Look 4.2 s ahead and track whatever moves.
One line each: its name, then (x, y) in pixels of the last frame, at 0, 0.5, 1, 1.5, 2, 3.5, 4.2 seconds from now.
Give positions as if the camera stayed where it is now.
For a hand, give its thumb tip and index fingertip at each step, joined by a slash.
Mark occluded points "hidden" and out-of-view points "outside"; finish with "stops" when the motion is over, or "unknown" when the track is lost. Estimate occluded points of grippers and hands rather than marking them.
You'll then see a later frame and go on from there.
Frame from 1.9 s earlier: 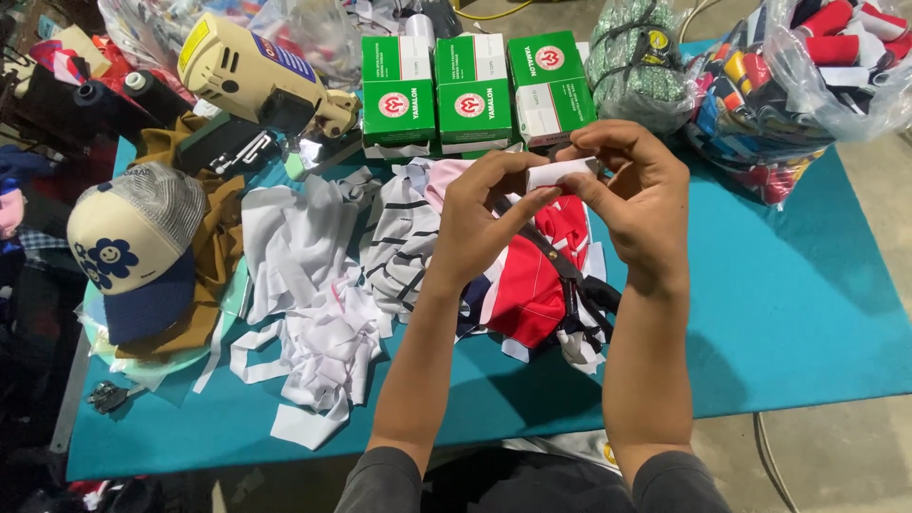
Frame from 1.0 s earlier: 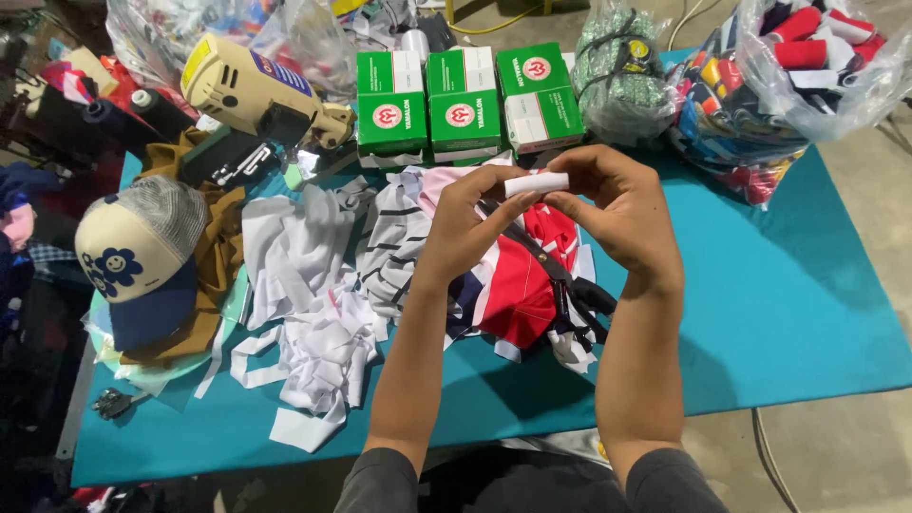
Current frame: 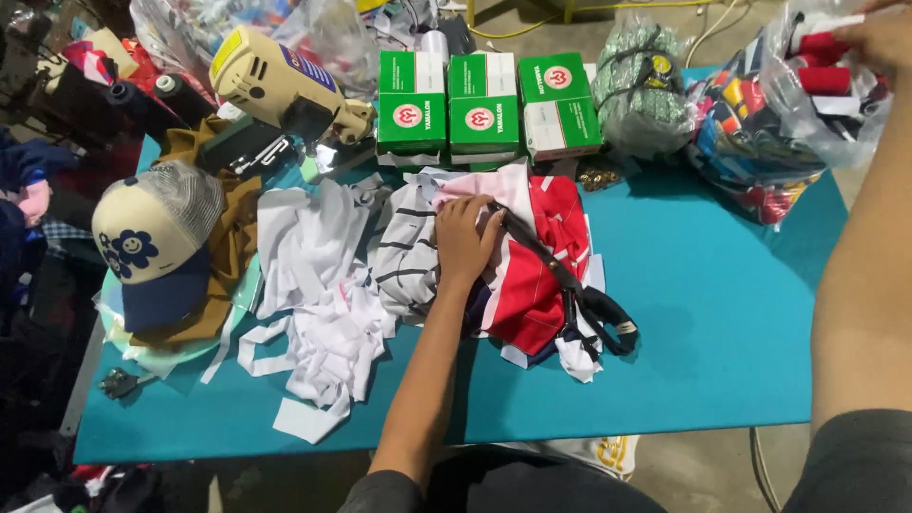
navy fabric strip with white backing: hidden hidden hidden (440, 190) (435, 180) (664, 174) (655, 226)
red cloth with white trim: (534, 289) (534, 289) (534, 289) (536, 297) (535, 298) (542, 335) (542, 335)
white cloth with black stripes: (405, 251) (405, 251) (405, 251) (393, 281) (441, 273) (419, 440) (419, 440)
left hand: (498, 213)/(490, 202) (502, 209)/(492, 195) (495, 213)/(481, 195) (449, 214)/(435, 210) (430, 182)/(416, 185) (427, 258)/(427, 270) (547, 322)/(549, 314)
right hand: (827, 31)/(853, 14) (822, 55)/(797, 45) (520, 255)/(538, 236) (561, 237)/(563, 231) (549, 240)/(557, 235) (874, 84)/(869, 97) (819, 94)/(770, 106)

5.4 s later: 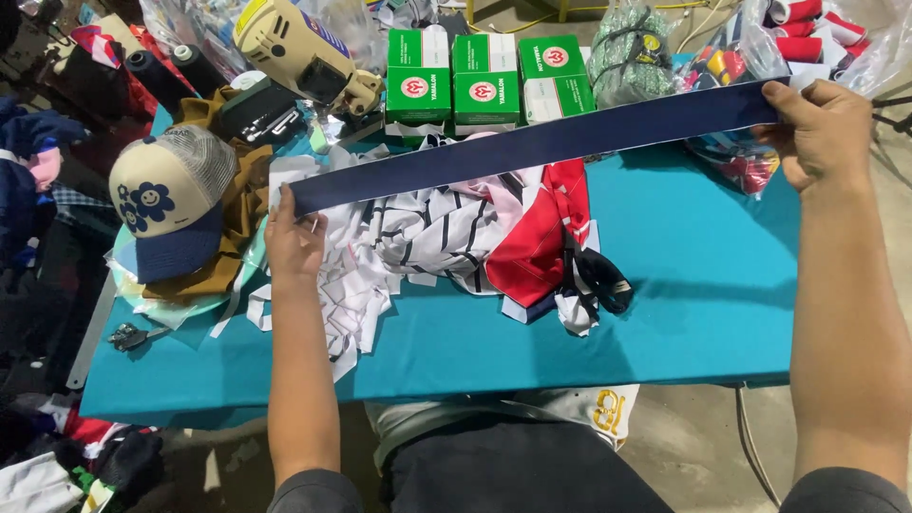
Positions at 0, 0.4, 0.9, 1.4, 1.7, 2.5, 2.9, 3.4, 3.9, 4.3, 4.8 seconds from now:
navy fabric strip with white backing: (534, 144) (559, 163) (618, 191) (587, 147) (552, 157) (537, 166) (542, 167) (534, 160) (540, 153) (543, 157) (545, 159)
left hand: (287, 186)/(285, 195) (304, 174)/(341, 166) (365, 130)/(407, 119) (589, 186)/(584, 116) (553, 167)/(561, 124) (521, 148)/(537, 134) (525, 155)/(534, 128) (529, 152)/(534, 137) (539, 159)/(539, 139) (530, 164)/(536, 149) (531, 172)/(540, 156)
right hand: (763, 82)/(798, 108) (790, 87)/(793, 109) (762, 111)/(758, 105) (624, 131)/(596, 120) (587, 164)/(560, 121) (553, 153)/(553, 143) (569, 154)/(560, 144) (556, 152)/(549, 140) (552, 160)/(550, 139) (557, 155)/(551, 147) (573, 149)/(556, 153)

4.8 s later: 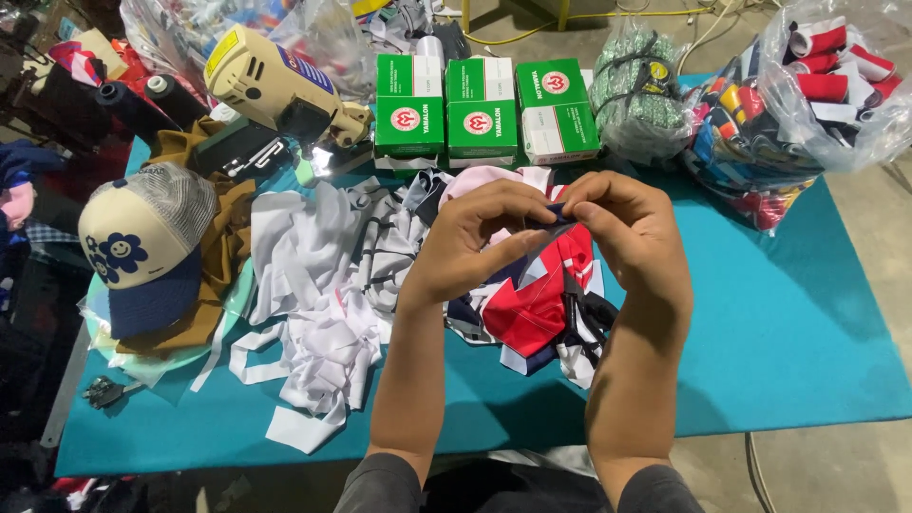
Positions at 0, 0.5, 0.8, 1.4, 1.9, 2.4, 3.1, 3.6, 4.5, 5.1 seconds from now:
navy fabric strip with white backing: (556, 215) (546, 205) (551, 204) (555, 213) (554, 203) (553, 220) (556, 195) (554, 194) (551, 198) (558, 217)
left hand: (541, 236)/(551, 218) (541, 214)/(545, 186) (536, 216)/(545, 196) (546, 232)/(553, 215) (542, 214)/(549, 188) (532, 226)/(547, 215) (542, 209)/(544, 188) (544, 215)/(548, 189) (545, 214)/(544, 187) (545, 230)/(559, 223)
right hand: (586, 201)/(568, 203) (557, 214)/(553, 193) (567, 209)/(560, 195) (570, 215)/(566, 197) (566, 211)/(561, 196) (597, 210)/(576, 210) (575, 204)/(559, 148) (564, 202)/(553, 187) (561, 212)/(557, 183) (585, 203)/(565, 201)

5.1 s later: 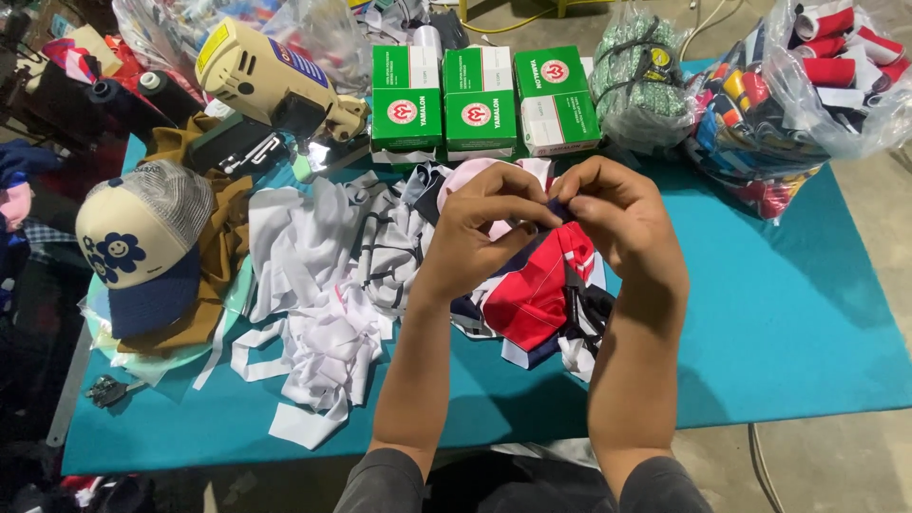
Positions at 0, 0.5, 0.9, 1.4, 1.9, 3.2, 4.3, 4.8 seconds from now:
navy fabric strip with white backing: (556, 211) (555, 192) (552, 190) (555, 192) (562, 195) (551, 177) (548, 183) (566, 202)
left hand: (543, 224)/(556, 218) (548, 212)/(545, 181) (542, 200)/(544, 182) (537, 204)/(547, 186) (558, 225)/(554, 174) (539, 195)/(541, 167) (545, 198)/(543, 174) (547, 218)/(558, 199)
right hand: (583, 196)/(563, 194) (562, 197)/(558, 174) (557, 198)/(550, 180) (569, 195)/(555, 181) (571, 194)/(560, 174) (565, 191)/(553, 168) (560, 193)/(551, 173) (589, 185)/(566, 179)

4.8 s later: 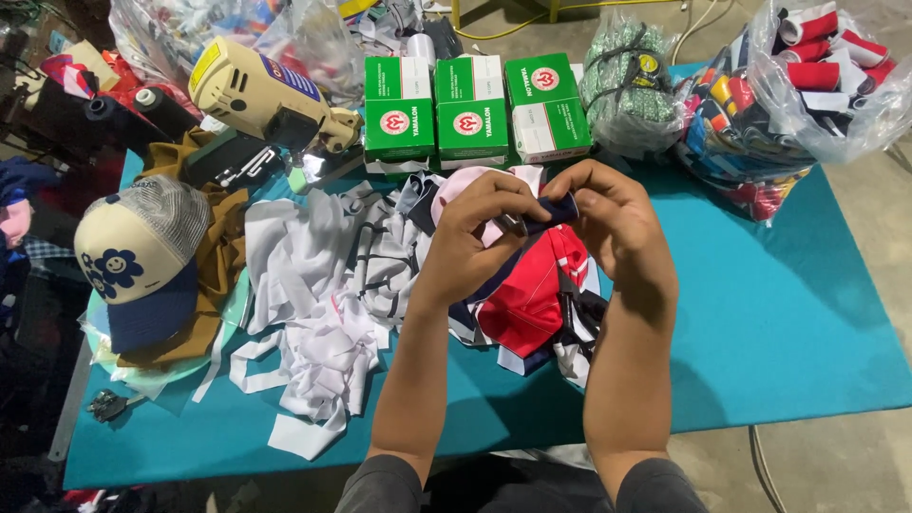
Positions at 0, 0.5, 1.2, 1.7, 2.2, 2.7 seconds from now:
navy fabric strip with white backing: (553, 211) (537, 189) (547, 207) (542, 191) (555, 201) (639, 189)
left hand: (534, 227)/(544, 210) (527, 204)/(530, 179) (546, 235)/(539, 181) (535, 215)/(536, 187) (550, 227)/(541, 163) (541, 228)/(548, 181)
right hand: (576, 194)/(554, 188) (548, 202)/(542, 180) (561, 199)/(553, 178) (554, 204)/(544, 182) (564, 199)/(566, 181) (714, 149)/(741, 151)

